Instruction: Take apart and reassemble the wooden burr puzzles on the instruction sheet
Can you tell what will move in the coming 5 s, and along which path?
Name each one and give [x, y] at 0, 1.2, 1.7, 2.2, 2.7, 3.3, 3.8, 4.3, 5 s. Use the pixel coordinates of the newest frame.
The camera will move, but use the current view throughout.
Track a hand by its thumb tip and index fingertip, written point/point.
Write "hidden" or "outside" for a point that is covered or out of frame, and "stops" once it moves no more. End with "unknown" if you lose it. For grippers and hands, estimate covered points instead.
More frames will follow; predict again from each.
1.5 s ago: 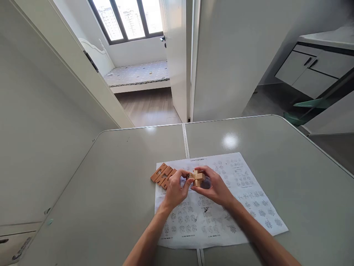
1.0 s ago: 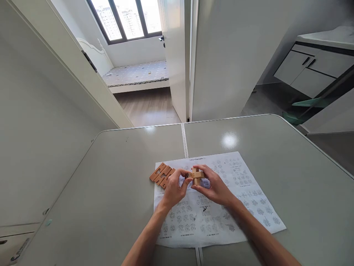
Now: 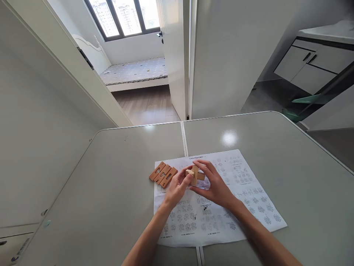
left hand: [190, 173]/[194, 166] [192, 179]/[194, 173] [191, 177]/[195, 172] [189, 177]/[194, 163] [194, 179]/[198, 170] [190, 175]/[189, 163] [193, 177]/[191, 163] [192, 177]/[188, 178] [190, 177]/[185, 185]
right hand: [192, 187]/[193, 163] [192, 188]/[191, 169] [192, 186]/[192, 168] [192, 187]/[192, 166] [191, 187]/[191, 169] [196, 178]/[200, 166] [195, 176]/[191, 176] [196, 176]/[198, 184] [193, 179]/[197, 186]

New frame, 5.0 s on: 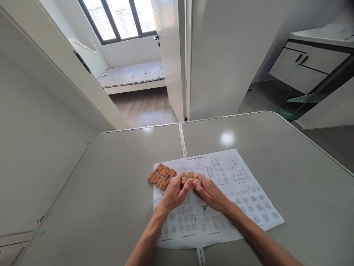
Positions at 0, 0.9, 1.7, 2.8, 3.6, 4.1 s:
light wooden burr puzzle: [190, 178] [191, 171] [190, 176] [192, 173] [191, 173] [193, 170]
left hand: [190, 179]/[185, 187] [191, 179]/[185, 167] [194, 184]/[189, 168] [192, 180]/[191, 184] [191, 180]/[189, 183] [192, 177]/[194, 177]
right hand: [193, 181]/[196, 188] [202, 171]/[199, 174] [200, 171]/[197, 168] [196, 176]/[195, 176] [195, 178]/[197, 180] [197, 175]/[200, 179]

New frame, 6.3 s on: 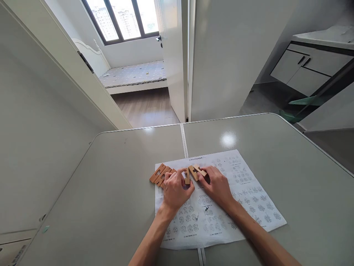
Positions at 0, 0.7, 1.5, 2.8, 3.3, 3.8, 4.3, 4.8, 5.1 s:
light wooden burr puzzle: [193, 174] [186, 178] [176, 179] stops
left hand: [189, 181]/[188, 172] [174, 170]/[176, 171] [206, 202]/[210, 207] [205, 196]/[204, 202] [205, 195]/[205, 201] [205, 195]/[205, 200] [206, 196]/[206, 201] [162, 169]/[160, 169] [162, 174]/[154, 167]
right hand: [200, 174]/[199, 171] [191, 186]/[190, 177] [196, 191]/[186, 187] [198, 190]/[191, 188] [198, 190]/[192, 188] [198, 189]/[192, 188] [197, 188]/[191, 188] [193, 184]/[190, 188] [193, 184]/[190, 188]

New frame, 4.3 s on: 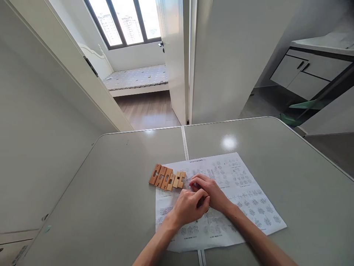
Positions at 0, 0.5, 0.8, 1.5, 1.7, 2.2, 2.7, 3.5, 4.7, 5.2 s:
light wooden burr puzzle: [176, 180] [176, 180] [176, 180] [176, 180] [176, 180] [176, 180] [176, 180] [176, 180] [168, 174] [171, 174]
brown slotted wooden puzzle piece: [155, 174] [155, 173] [156, 171] [156, 170] [154, 172] [154, 174] [152, 198] [199, 197] [188, 182] [188, 180]
brown slotted wooden puzzle piece: [160, 177] [162, 173] [160, 174] [159, 174] [158, 175] [157, 179] [157, 206] [201, 206] [187, 186] [189, 185]
brown slotted wooden puzzle piece: [166, 179] [166, 179] [167, 177] [165, 177] [164, 179] [162, 184] [162, 212] [205, 216] [190, 192] [190, 191]
left hand: [206, 197]/[206, 202] [163, 170]/[161, 171] [163, 176]/[155, 169] [161, 178]/[155, 169] [160, 181]/[154, 171] [158, 185]/[152, 175] [154, 213]/[151, 198] [200, 213]/[201, 197] [189, 188]/[186, 179] [182, 183]/[183, 175]
right hand: [198, 190]/[192, 190] [193, 186]/[191, 190] [193, 186]/[190, 189] [194, 185]/[191, 189] [194, 186]/[191, 189] [193, 186]/[190, 189] [193, 186]/[191, 189] [195, 179]/[193, 181] [193, 185]/[190, 179] [193, 183]/[191, 178]

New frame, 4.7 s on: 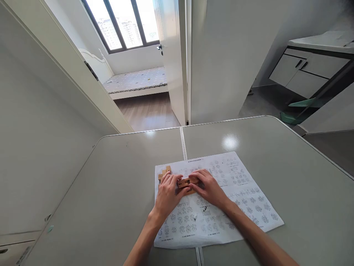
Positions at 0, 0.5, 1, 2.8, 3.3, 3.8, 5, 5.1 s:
brown slotted wooden puzzle piece: [186, 181] [186, 180] [186, 179] hidden hidden hidden [175, 177] [176, 177]
brown slotted wooden puzzle piece: [188, 191] [196, 179] stops
left hand: [188, 188]/[184, 178] [181, 182]/[181, 175] [179, 183]/[180, 177] unknown

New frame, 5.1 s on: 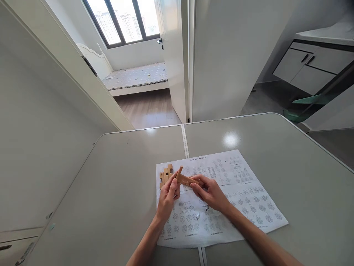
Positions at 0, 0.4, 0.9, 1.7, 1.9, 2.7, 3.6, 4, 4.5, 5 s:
brown slotted wooden puzzle piece: [178, 176] [177, 175] [179, 177] [188, 181] [187, 181] [186, 189] [187, 188] [189, 189] [192, 191] [187, 193]
brown slotted wooden puzzle piece: [186, 180] [185, 180] [185, 181] [181, 178] [181, 177] [196, 195] [184, 187] [185, 185] [188, 186] [189, 186]
brown slotted wooden puzzle piece: [199, 179] [199, 179] [199, 179] [199, 179] [199, 179] [199, 179] [197, 180] [195, 180] [204, 173] [199, 190]
left hand: [175, 180]/[180, 170] [175, 178]/[180, 170] [176, 179]/[183, 174] [182, 186]/[187, 176] unknown
right hand: [191, 184]/[187, 183] [189, 183]/[187, 183] [190, 185]/[184, 183] [189, 186]/[185, 186] [189, 186]/[184, 185] [195, 191]/[197, 196] [196, 180]/[195, 175] [194, 185]/[194, 179] [203, 171]/[200, 176] [201, 184]/[197, 187]

